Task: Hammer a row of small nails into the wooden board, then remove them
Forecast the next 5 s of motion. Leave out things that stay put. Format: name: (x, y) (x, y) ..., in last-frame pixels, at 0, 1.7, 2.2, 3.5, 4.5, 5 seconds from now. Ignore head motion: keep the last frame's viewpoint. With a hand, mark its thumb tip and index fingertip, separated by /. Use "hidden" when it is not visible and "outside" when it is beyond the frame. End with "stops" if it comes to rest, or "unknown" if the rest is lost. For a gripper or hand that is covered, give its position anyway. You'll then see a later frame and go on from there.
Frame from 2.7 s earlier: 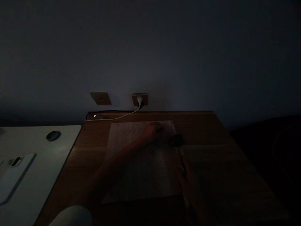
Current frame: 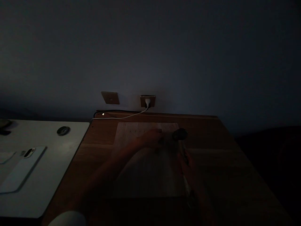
black-headed mallet with pale handle: (183, 155) hidden (175, 148) (182, 158) (181, 156) (166, 145)
left hand: (162, 146)/(162, 142) (159, 132)/(163, 127) (160, 135)/(163, 127) (167, 147)/(169, 148) (156, 133)/(159, 131) (154, 133)/(157, 125)

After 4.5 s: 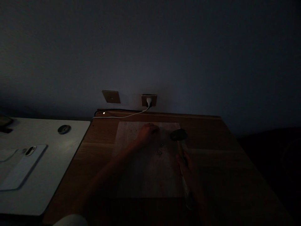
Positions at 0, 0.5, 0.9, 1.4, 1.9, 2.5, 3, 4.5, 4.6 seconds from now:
black-headed mallet with pale handle: (182, 156) (166, 145) (170, 147) (179, 155) (178, 157) (178, 156) (161, 145) (173, 153) (172, 152)
left hand: (156, 132)/(159, 131) (154, 132)/(158, 124) (154, 132)/(157, 126) (162, 146)/(164, 145) (149, 129)/(152, 128) (150, 132)/(153, 130) (148, 132)/(152, 123) (144, 132)/(147, 130) (144, 132)/(147, 130)
right hand: (177, 153)/(176, 151) (162, 145)/(162, 142) (165, 148)/(164, 146) (174, 155)/(175, 151) (175, 155)/(174, 151) (173, 154)/(172, 152) (156, 146)/(156, 143) (167, 153)/(167, 153) (166, 152)/(167, 150)

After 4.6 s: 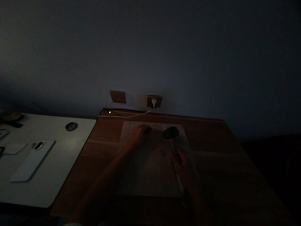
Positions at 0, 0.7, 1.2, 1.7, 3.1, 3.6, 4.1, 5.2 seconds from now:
black-headed mallet with pale handle: (175, 153) (159, 144) (179, 149) (177, 152) (155, 144) (154, 144) hidden (170, 150)
left hand: (148, 132)/(151, 130) (148, 132)/(150, 123) (162, 153)/(161, 151) (164, 156)/(164, 157) (143, 132)/(146, 124) (142, 131)/(146, 125) (143, 132)/(146, 125) (139, 130)/(142, 129)
right hand: (170, 152)/(170, 151) (154, 144)/(154, 142) (172, 147)/(172, 148) (171, 149)/(172, 148) (150, 144)/(150, 143) (149, 144)/(149, 142) unknown

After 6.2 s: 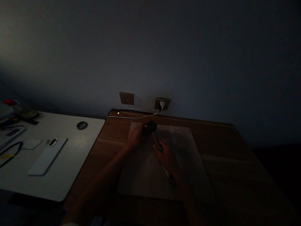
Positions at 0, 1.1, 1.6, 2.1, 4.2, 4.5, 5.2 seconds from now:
black-headed mallet with pale handle: (158, 144) (170, 152) (157, 147) hidden (181, 158) stops
pale square wooden board: (161, 160) (161, 160) (161, 160) (161, 160) (223, 164) (200, 156) (164, 157)
small metal nail: (146, 129) hidden hidden hidden hidden hidden (152, 129)
left hand: (146, 133)/(147, 126) (141, 131)/(145, 130) (142, 132)/(145, 131) (140, 132)/(143, 124) (196, 183)/(201, 172) (164, 164)/(169, 156) (127, 162)/(137, 150)
right hand: (154, 145)/(154, 144) (164, 150)/(164, 155) (153, 146)/(152, 147) unknown

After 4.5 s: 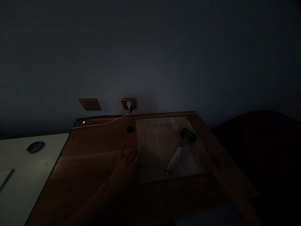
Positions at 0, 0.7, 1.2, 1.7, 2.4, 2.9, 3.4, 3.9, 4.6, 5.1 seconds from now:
pale square wooden board: (170, 147) (138, 157) stops
left hand: (139, 164)/(144, 154) (99, 175)/(109, 159) (120, 135)/(124, 132) (118, 134)/(124, 132) (123, 132)/(126, 134) (123, 124)/(123, 126) (128, 134)/(131, 134) (125, 124)/(128, 128) (132, 132)/(134, 133) (138, 132)/(141, 137)

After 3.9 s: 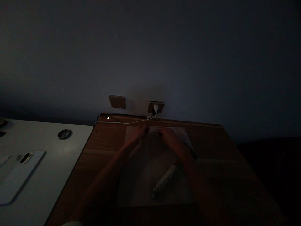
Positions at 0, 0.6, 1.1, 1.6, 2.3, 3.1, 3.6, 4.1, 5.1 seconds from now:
pale square wooden board: (159, 164) (159, 164) (159, 164) (159, 164) (159, 164) (126, 165) (118, 164) (156, 171) (159, 173)
left hand: (147, 126)/(149, 131) (152, 135)/(153, 136) (161, 137)/(164, 143) (153, 144)/(156, 147) (126, 163)/(125, 153) (84, 168)/(79, 165) (78, 165)/(74, 162) (111, 175)/(117, 166) (141, 161)/(143, 166)
right hand: (161, 135)/(156, 135) (174, 142)/(170, 141) (171, 146)/(166, 145) (171, 157)/(164, 153) (199, 173)/(198, 167) (167, 178)/(164, 171) (158, 175)/(155, 169) (200, 178)/(199, 175) unknown

